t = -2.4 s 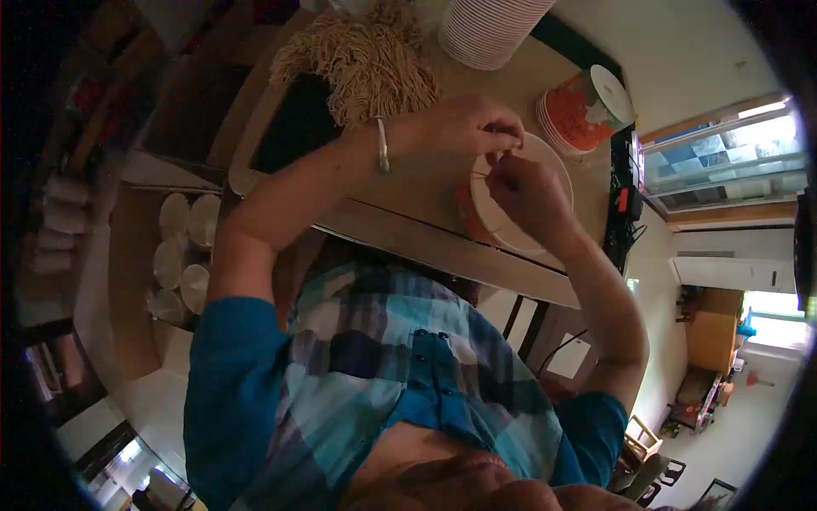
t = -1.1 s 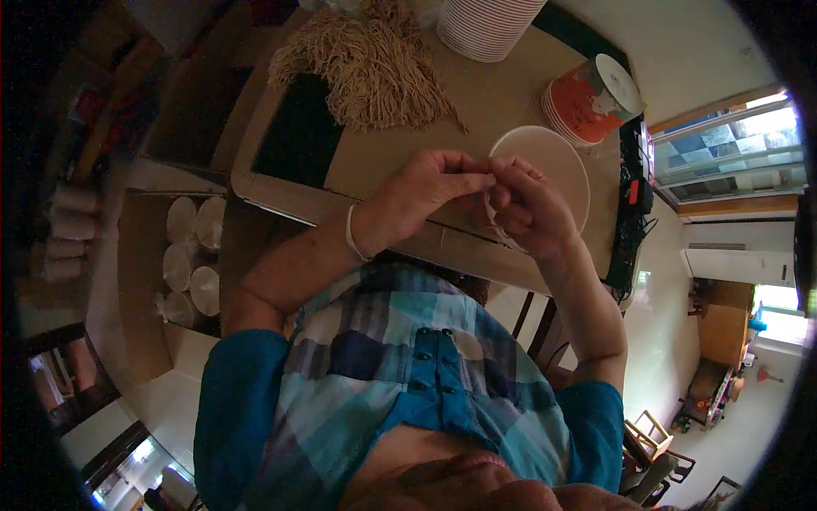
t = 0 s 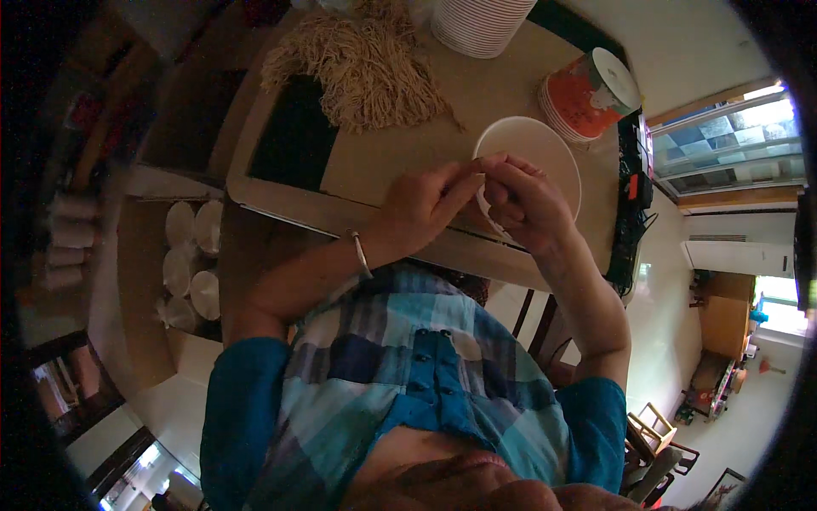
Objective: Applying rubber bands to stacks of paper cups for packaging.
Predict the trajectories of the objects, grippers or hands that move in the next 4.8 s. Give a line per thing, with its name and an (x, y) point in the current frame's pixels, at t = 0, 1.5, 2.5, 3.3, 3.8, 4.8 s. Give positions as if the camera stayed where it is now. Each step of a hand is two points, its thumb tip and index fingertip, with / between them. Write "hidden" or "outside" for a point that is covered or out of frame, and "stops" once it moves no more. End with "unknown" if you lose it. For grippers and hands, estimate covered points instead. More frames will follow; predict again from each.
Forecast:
left hand: (476, 182)/(472, 175) (454, 184)/(451, 181) (463, 180)/(460, 174) (461, 180)/(457, 172) (464, 189)/(463, 178) (449, 187)/(449, 179)
right hand: (497, 163)/(481, 165) (493, 168)/(481, 173) (485, 165)/(479, 166) (484, 168)/(477, 164) (489, 178)/(484, 178) (486, 183)/(483, 188)

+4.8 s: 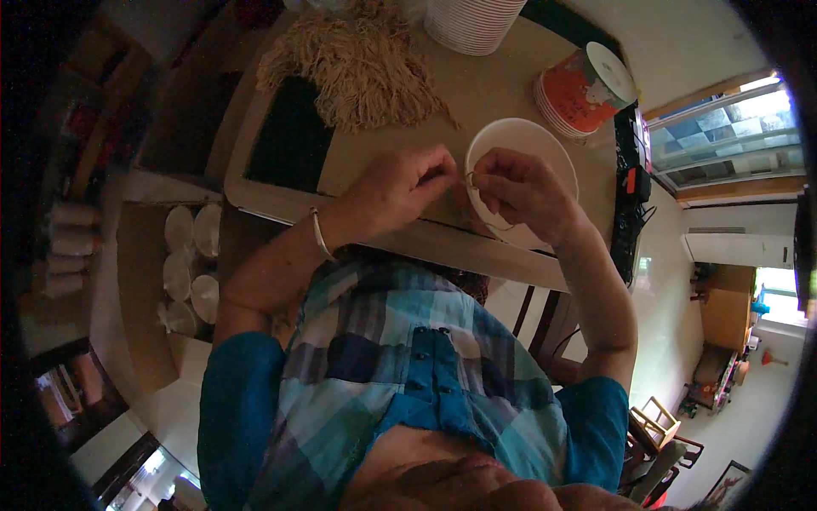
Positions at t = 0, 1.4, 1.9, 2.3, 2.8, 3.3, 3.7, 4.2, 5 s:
left hand: (445, 183)/(444, 176) (452, 181)/(455, 177) (456, 180)/(462, 174) stops

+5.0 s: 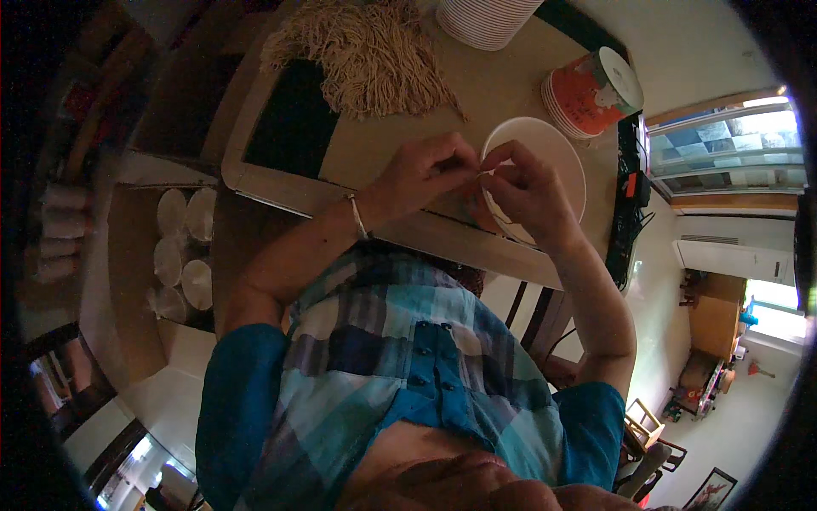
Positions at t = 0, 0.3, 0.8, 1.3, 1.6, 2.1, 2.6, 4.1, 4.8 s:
left hand: (466, 175)/(469, 166) (475, 170)/(474, 161) (457, 156)/(456, 147) (477, 177)/(476, 166) (477, 174)/(478, 163) (477, 179)/(480, 170) (477, 175)/(484, 164) (479, 174)/(481, 164) (481, 182)/(484, 168)
right hand: (484, 182)/(486, 168) (486, 182)/(484, 170) (490, 175)/(489, 173) (496, 172)/(493, 170) (497, 175)/(493, 173) (493, 180)/(489, 176) (495, 178)/(491, 174) (497, 178)/(496, 175) (502, 173)/(497, 172)

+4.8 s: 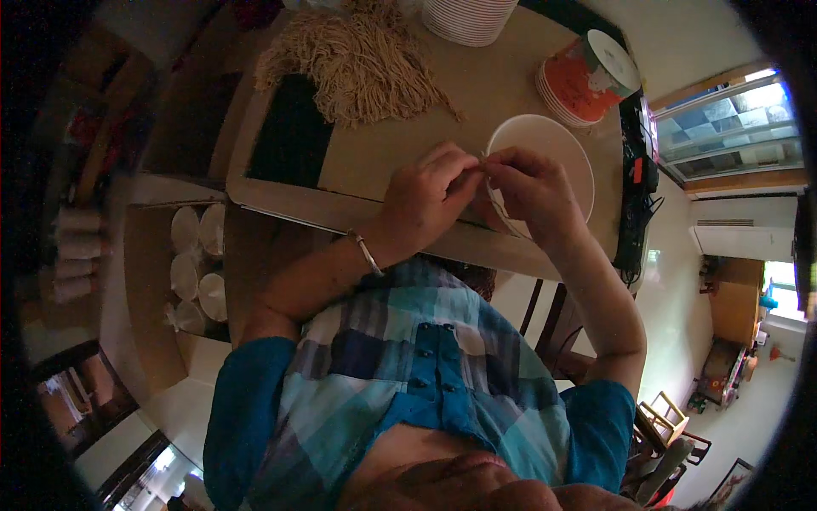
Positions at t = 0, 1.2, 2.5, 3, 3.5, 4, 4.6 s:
left hand: (472, 179)/(474, 164) (470, 174)/(475, 166) (473, 160)/(478, 151) (472, 155)/(474, 151) (467, 158)/(468, 150) (466, 160)/(464, 152) (467, 155)/(460, 150)

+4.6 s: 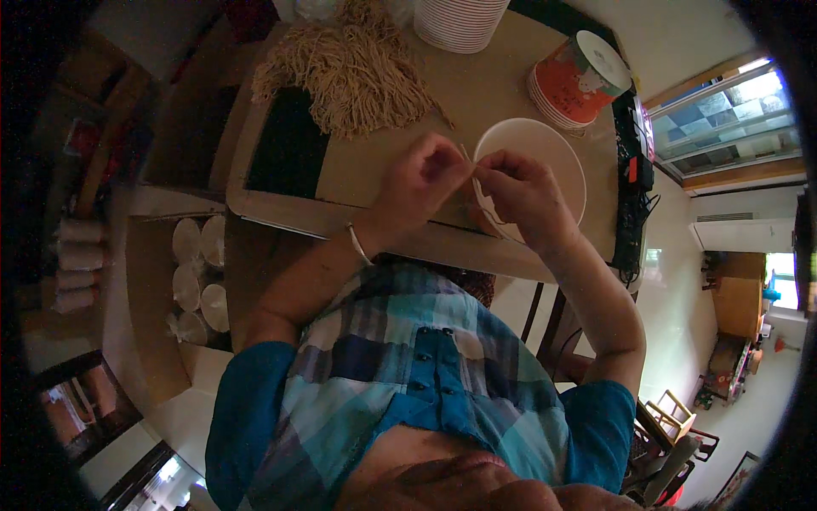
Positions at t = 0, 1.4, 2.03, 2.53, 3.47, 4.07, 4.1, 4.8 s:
left hand: (460, 162)/(454, 157) (467, 167)/(469, 160) (469, 167)/(470, 159) (469, 174)/(468, 158) (474, 175)/(470, 165) (465, 178)/(467, 166) (465, 179)/(467, 167) (475, 180)/(482, 169)
right hand: (483, 172)/(478, 173) (496, 174)/(491, 158) (484, 168)/(489, 155) (478, 165)/(493, 168) (488, 163)/(491, 171) (496, 162)/(495, 171) stops

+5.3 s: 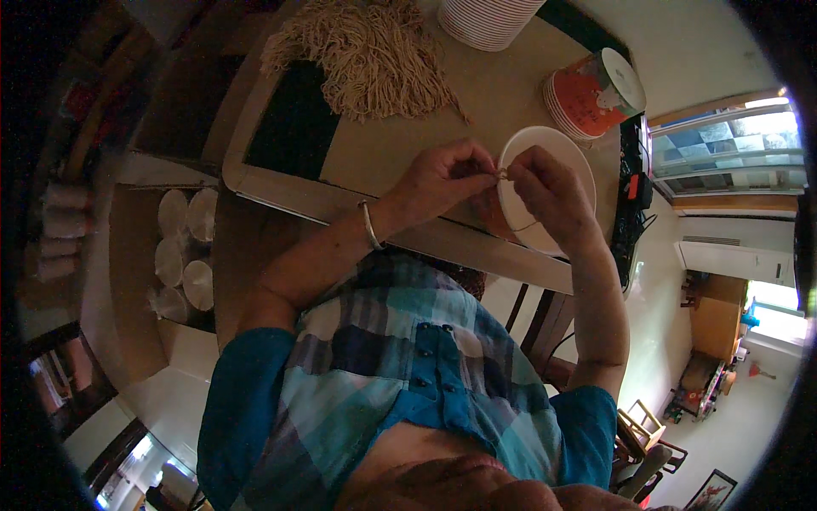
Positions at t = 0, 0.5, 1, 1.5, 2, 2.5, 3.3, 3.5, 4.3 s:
left hand: (491, 183)/(493, 174) (486, 183)/(485, 173) (481, 186)/(480, 177) (476, 188)/(476, 179) (490, 179)/(495, 171) (489, 180)/(489, 174) (466, 178)/(470, 165) (475, 175)/(479, 161) (486, 182)/(485, 177)
right hand: (517, 171)/(515, 175) (515, 179)/(516, 177) (517, 177)/(519, 176) (516, 175)/(515, 171) (509, 172)/(511, 168) (516, 173)/(514, 147) (525, 162)/(524, 138) (523, 162)/(523, 139) (528, 168)/(532, 150)

